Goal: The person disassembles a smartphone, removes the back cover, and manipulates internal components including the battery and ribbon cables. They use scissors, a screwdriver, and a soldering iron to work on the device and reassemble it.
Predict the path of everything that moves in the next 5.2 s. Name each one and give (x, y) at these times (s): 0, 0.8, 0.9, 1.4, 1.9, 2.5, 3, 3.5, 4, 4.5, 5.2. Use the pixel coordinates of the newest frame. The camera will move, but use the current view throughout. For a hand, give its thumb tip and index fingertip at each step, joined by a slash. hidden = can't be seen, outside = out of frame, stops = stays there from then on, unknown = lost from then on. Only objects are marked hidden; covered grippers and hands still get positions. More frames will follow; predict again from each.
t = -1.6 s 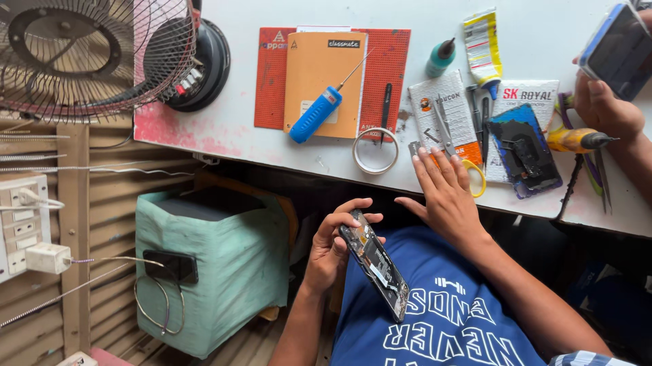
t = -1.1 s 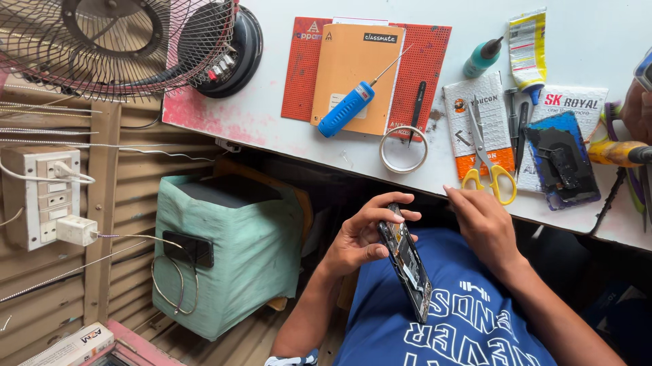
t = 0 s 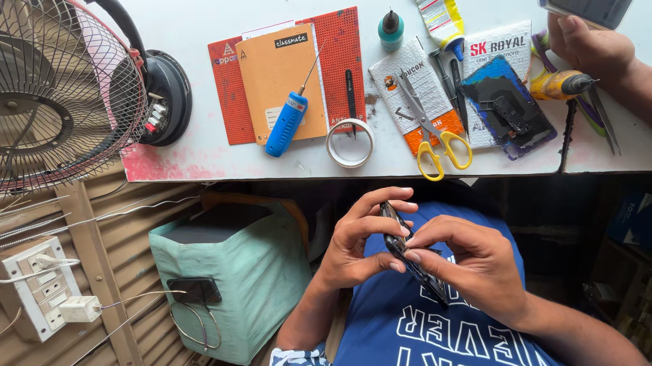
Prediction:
left hand: (406, 274)/(405, 234) (407, 273)/(406, 233) (407, 274)/(406, 234) (406, 264)/(407, 228) (412, 266)/(413, 230) (410, 263)/(412, 228) (411, 262)/(413, 227) (411, 263)/(415, 227) (411, 262)/(413, 225) (409, 260)/(413, 225) (405, 254)/(409, 221)
right hand: (415, 260)/(411, 246) (415, 258)/(410, 248) (417, 258)/(410, 250) (417, 257)/(412, 249) (421, 254)/(414, 244) (420, 254)/(415, 244) (422, 256)/(417, 247) (424, 259)/(419, 250) (425, 264)/(420, 253) (429, 268)/(422, 258) (434, 276)/(427, 265)

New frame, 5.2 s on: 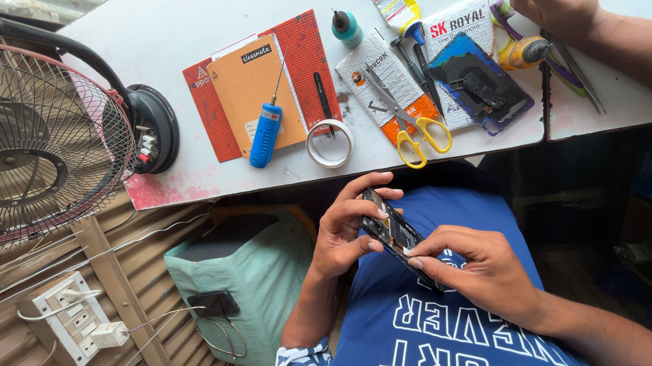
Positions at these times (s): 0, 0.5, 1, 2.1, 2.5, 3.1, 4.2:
opened black smartphone: (401, 239) (401, 238) (402, 238) (401, 235) (393, 248) (401, 263) (398, 266)
right hand: (420, 266)/(413, 255) (421, 264)/(413, 254) (418, 264)/(411, 251) (422, 266)/(414, 254) (432, 259)/(417, 247) (409, 245)/(407, 225) (430, 225)/(416, 211)

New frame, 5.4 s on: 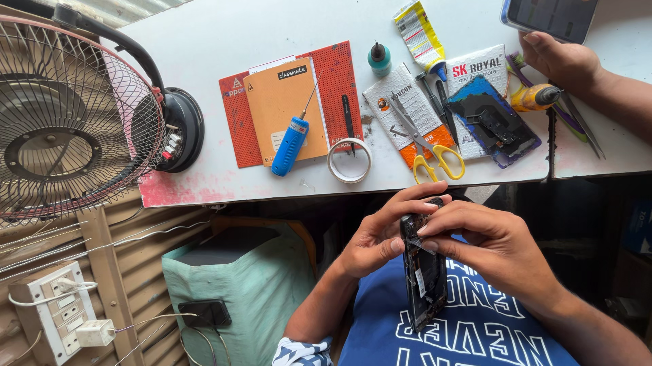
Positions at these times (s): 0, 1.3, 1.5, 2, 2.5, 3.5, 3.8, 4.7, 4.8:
opened black smartphone: (424, 268) (422, 268) (423, 268) (424, 268) (426, 267) (433, 246) (432, 246) (429, 253) (429, 252)
razor blade: (425, 247) (428, 242) (439, 248) (441, 244) (444, 242) hidden hidden hidden hidden
left hand: (400, 246)/(432, 209) (418, 253)/(437, 207) (418, 251)/(434, 206) (417, 239)/(438, 205) (415, 240)/(435, 206) (410, 261)/(416, 232) (411, 260)/(418, 232) (410, 257)/(419, 228) (407, 255)/(418, 226)
right hand: (436, 249)/(425, 233) (426, 252)/(441, 239) (423, 252)/(448, 234) (426, 257)/(460, 228) (424, 249)/(459, 223) (426, 270)/(428, 252) stops

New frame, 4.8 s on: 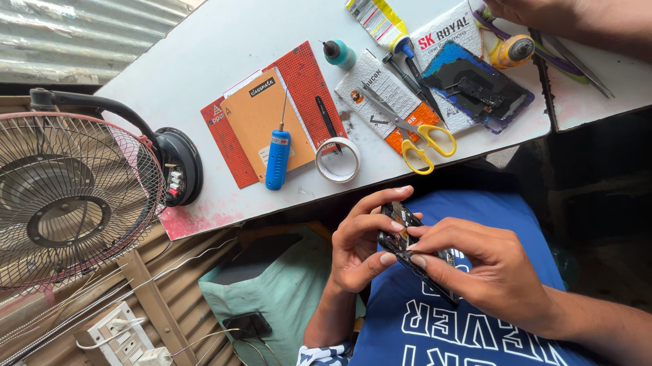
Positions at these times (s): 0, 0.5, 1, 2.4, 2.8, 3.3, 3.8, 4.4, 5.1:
opened black smartphone: (417, 249) (418, 254) (418, 251) (379, 221) (386, 202) (408, 232) (397, 193) (396, 189) (393, 188)
razor blade: hidden hidden hidden (483, 190) (474, 194) (462, 200) (447, 206) hidden hidden
left hand: (391, 258)/(400, 225) (397, 257)/(406, 217) (402, 256)/(408, 220) (348, 207)/(346, 185) (348, 205)/(337, 191) (401, 252)/(390, 232) (403, 228)/(394, 223) (401, 231)/(406, 225) (400, 232)/(407, 227)
right hand: (423, 266)/(416, 251) (410, 261)/(411, 245) (413, 253)/(425, 242) (451, 194)/(464, 188) (434, 220)/(431, 201) (463, 240)/(457, 215) (450, 219)/(460, 186) (430, 219)/(430, 209) (430, 220)/(430, 211)

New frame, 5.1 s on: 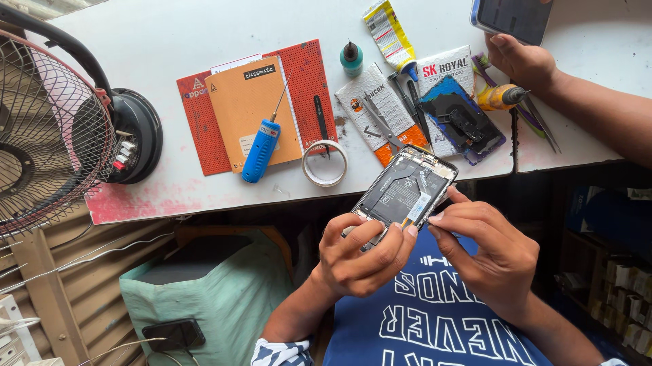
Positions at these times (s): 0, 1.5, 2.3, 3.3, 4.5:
opened black smartphone: (402, 193) (425, 199) (429, 202) (429, 204) (422, 213)
left hand: (403, 236)/(415, 232) (419, 235)/(416, 227) (428, 233)/(416, 224) (420, 246)/(417, 241) (416, 257)/(429, 255)
right hand: (431, 229)/(435, 219) (436, 230)/(447, 222) (436, 229)/(447, 225) (453, 232)/(456, 207) (444, 245)/(453, 235)

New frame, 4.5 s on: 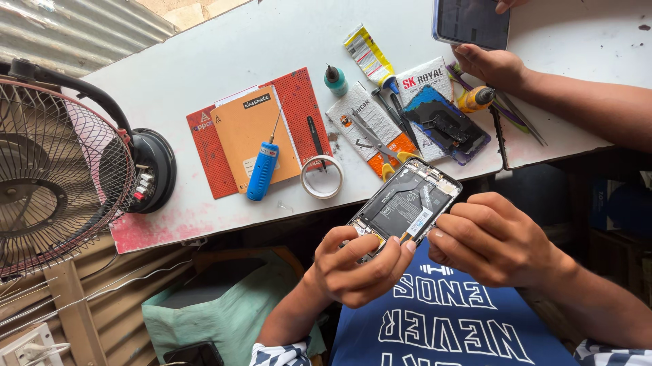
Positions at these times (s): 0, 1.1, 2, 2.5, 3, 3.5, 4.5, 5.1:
opened black smartphone: (403, 208) (398, 205) (359, 220) (382, 236) (387, 237) (386, 239) (394, 265) (396, 267)
left hand: (402, 250)/(412, 246) (389, 233)/(376, 220) (357, 240)/(339, 234) (381, 250)/(369, 235) (385, 250)/(377, 230) (376, 248)/(361, 220) (381, 246)/(384, 227) (373, 244)/(382, 227)
right hand: (428, 237)/(434, 227) (433, 224)/(448, 218) (396, 173)/(396, 161) (400, 246)/(388, 231) (404, 245)/(398, 232) (398, 253)/(399, 227) (412, 283)/(398, 241) (424, 281)/(407, 254)

